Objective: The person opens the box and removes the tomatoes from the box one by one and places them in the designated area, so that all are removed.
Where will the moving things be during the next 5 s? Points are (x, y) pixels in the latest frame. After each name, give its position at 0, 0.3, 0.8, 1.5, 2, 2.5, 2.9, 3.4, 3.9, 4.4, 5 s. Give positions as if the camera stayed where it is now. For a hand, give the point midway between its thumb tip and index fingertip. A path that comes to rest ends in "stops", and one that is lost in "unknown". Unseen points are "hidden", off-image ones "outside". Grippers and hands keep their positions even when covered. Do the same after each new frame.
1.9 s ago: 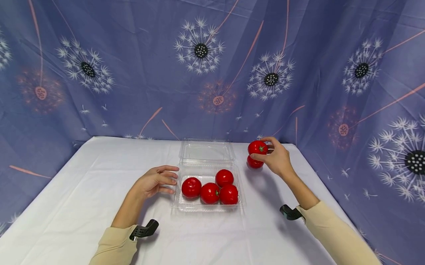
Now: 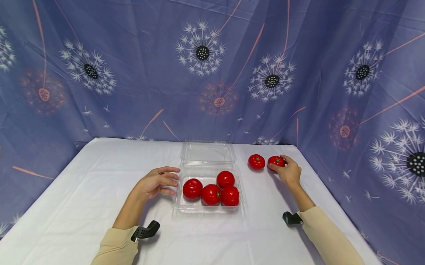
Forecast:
right hand: (278, 160) (278, 160) (277, 160) (278, 158) (275, 152) (258, 153) (236, 159) (215, 166) (197, 176) (187, 182) (184, 188)

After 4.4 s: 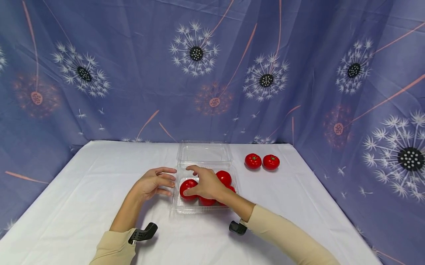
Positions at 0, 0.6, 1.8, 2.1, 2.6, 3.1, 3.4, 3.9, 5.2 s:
red tomato: (189, 189) (188, 189) (188, 187) (188, 183) (191, 179) (194, 177) (196, 174) (205, 169) (242, 160)
right hand: (183, 183) (180, 189) (181, 189) (182, 184) (185, 180) (188, 179) (189, 175) (201, 170) (241, 161)

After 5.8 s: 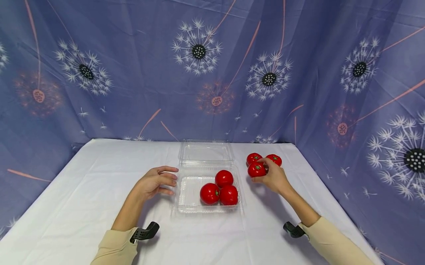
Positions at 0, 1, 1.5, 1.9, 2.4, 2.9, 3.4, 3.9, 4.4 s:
right hand: (256, 171) (260, 176) (259, 176) (260, 168) (240, 167) (216, 180) (210, 189) (212, 195) (206, 196)

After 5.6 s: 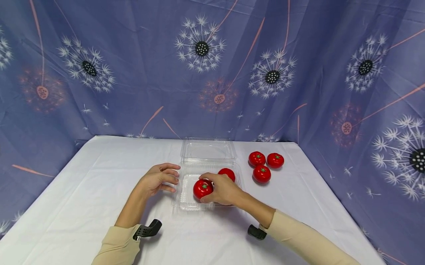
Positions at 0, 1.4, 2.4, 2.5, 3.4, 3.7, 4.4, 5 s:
red tomato: (203, 189) (208, 177) (259, 159) (265, 161) (283, 172) stops
right hand: (200, 192) (204, 179) (257, 158) (263, 159) (283, 171) stops

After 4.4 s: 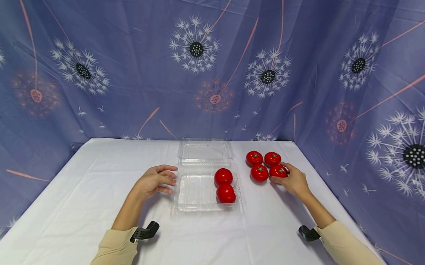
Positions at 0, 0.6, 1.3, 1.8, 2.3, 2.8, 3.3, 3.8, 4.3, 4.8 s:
red tomato: (226, 194) (226, 194) (226, 194) (226, 194) (226, 194) (226, 194) (226, 194) (224, 194) (220, 193) (216, 193)
right hand: (278, 172) (278, 171) (268, 162) (251, 165) (235, 173) (229, 181) (230, 190) (228, 193) (218, 194) (215, 194)

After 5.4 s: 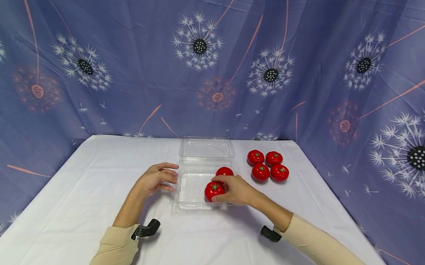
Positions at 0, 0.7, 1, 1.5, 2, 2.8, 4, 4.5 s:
red tomato: (214, 191) (214, 191) (214, 191) (217, 185) (240, 169) (268, 185) (268, 190) (269, 190)
right hand: (212, 192) (210, 192) (210, 193) (213, 186) (236, 170) (265, 186) (266, 192) (267, 191)

